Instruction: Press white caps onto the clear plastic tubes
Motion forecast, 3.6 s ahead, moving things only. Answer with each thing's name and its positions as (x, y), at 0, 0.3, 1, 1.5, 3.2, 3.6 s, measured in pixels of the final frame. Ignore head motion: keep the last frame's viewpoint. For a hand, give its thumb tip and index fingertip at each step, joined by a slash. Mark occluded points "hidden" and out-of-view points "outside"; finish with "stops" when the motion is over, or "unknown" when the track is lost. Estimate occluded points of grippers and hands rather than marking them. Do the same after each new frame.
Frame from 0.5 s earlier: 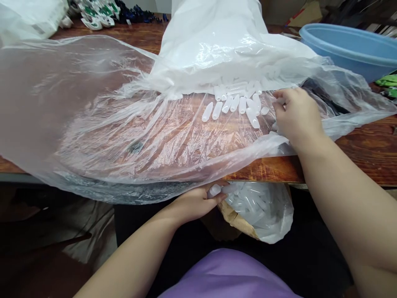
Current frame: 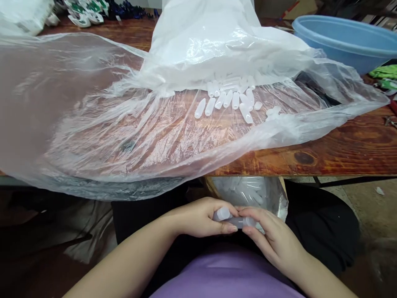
plastic-lined brown paper bag of tubes: (248, 195) (248, 195) (248, 195) (248, 195) (246, 200) (254, 214)
few clear plastic tubes: (228, 218) (231, 219) (232, 227) (233, 237) hidden hidden
white cap: (250, 222) (252, 228) (250, 231) (248, 229) hidden hidden
left hand: (239, 232)/(241, 226) (242, 236)/(242, 228) (241, 243)/(240, 234) (231, 236)/(233, 230) (200, 193)/(201, 179) (218, 197)/(215, 176)
right hand: (247, 227)/(240, 213) (256, 234)/(242, 218) (251, 237)/(243, 228) (246, 229)/(244, 229) (294, 195)/(286, 198) (292, 206)/(286, 212)

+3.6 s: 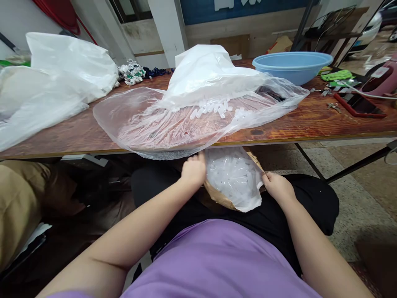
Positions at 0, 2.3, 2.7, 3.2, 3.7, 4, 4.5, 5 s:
plastic-lined brown paper bag of tubes: (232, 178) (216, 123) stops
clear plastic tube: hidden hidden (224, 149) (221, 169) (222, 179) (220, 179) (223, 176) hidden
left hand: (205, 166)/(204, 155) (229, 124)/(230, 124) (229, 153)/(225, 155) (221, 174)/(221, 172) (222, 183)/(220, 184) (218, 184)/(219, 187) (220, 182)/(221, 187) unknown

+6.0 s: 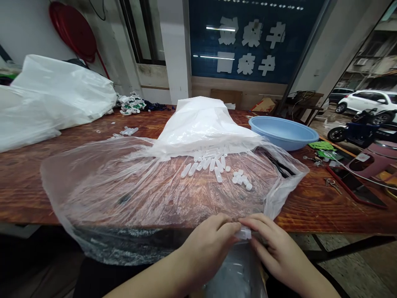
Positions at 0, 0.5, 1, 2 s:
clear plastic tube: (239, 235) (219, 241) (218, 257) (216, 280)
white cap: (247, 234) (235, 244) (229, 259) (226, 280)
left hand: (236, 236)/(242, 229) (215, 248)/(225, 236) (210, 262)/(217, 256) (213, 290)/(219, 283)
right hand: (252, 234)/(238, 222) (240, 250)/(233, 239) (228, 252)/(228, 264) (226, 268)/(229, 287)

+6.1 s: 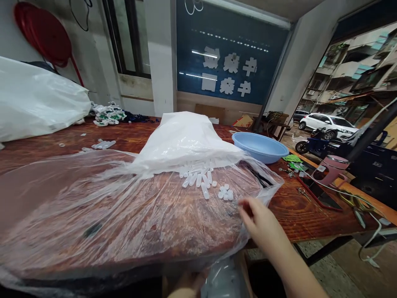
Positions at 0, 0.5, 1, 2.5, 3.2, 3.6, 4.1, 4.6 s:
clear plastic tube: hidden outside (191, 297) outside hidden hidden hidden hidden
white cap: hidden (231, 202) (231, 202) (231, 202) (231, 202) (237, 198) (234, 231) (234, 284)
clear plastic tube: hidden hidden hidden hidden hidden hidden (220, 233) (223, 288)
right hand: (237, 214)/(236, 214) (235, 206)/(233, 204) outside outside (234, 203)/(238, 200) (237, 198)/(237, 196) (234, 237)/(228, 223) (235, 276)/(233, 297)

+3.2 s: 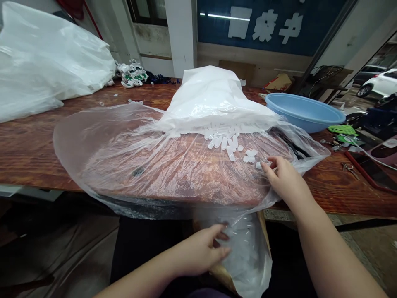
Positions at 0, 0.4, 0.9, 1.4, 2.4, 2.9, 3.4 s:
white cap: (259, 166) (264, 163) (262, 190) (257, 230) hidden hidden hidden
clear plastic tube: hidden hidden (247, 190) (247, 230) hidden hidden hidden
left hand: (234, 249)/(234, 234) (239, 147)/(226, 147) (240, 191)/(240, 186) (237, 235)/(248, 223) (224, 238)/(232, 235) (224, 141)/(219, 147) (213, 150)/(212, 147)
right hand: (262, 166)/(266, 164) (265, 163)/(264, 161) (263, 195)/(257, 183) (261, 225)/(255, 238) (249, 234)/(247, 233) (252, 161)/(251, 159) (254, 162)/(251, 156)

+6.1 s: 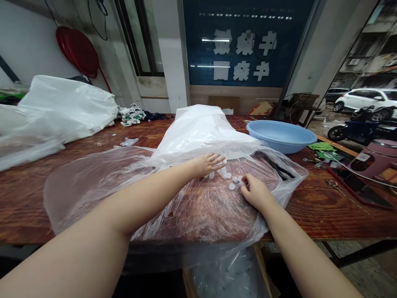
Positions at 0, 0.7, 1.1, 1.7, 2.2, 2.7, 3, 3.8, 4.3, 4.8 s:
bunch of clear plastic tubes: hidden (221, 180) (218, 186) (193, 276) (195, 284) (191, 281) (193, 283) (208, 279) outside (205, 297)
white cap: hidden hidden hidden (232, 187) (232, 187) (232, 187) (232, 187) (232, 187) (232, 187) (235, 246)
left hand: (210, 171)/(225, 167) (217, 177)/(223, 174) (213, 187)/(220, 181) (210, 267)/(206, 262) (212, 275)/(208, 271) (209, 272)/(208, 268) (208, 278)/(210, 274) (217, 262)/(217, 260) outside outside
right hand: (243, 184)/(242, 183) (244, 185)/(240, 184) (248, 181)/(241, 178) (227, 294)/(218, 274) outside/(218, 295) (221, 292)/(221, 296) (216, 286)/outside (236, 251)/(227, 271) (237, 196)/(240, 193) (233, 252)/(228, 239)

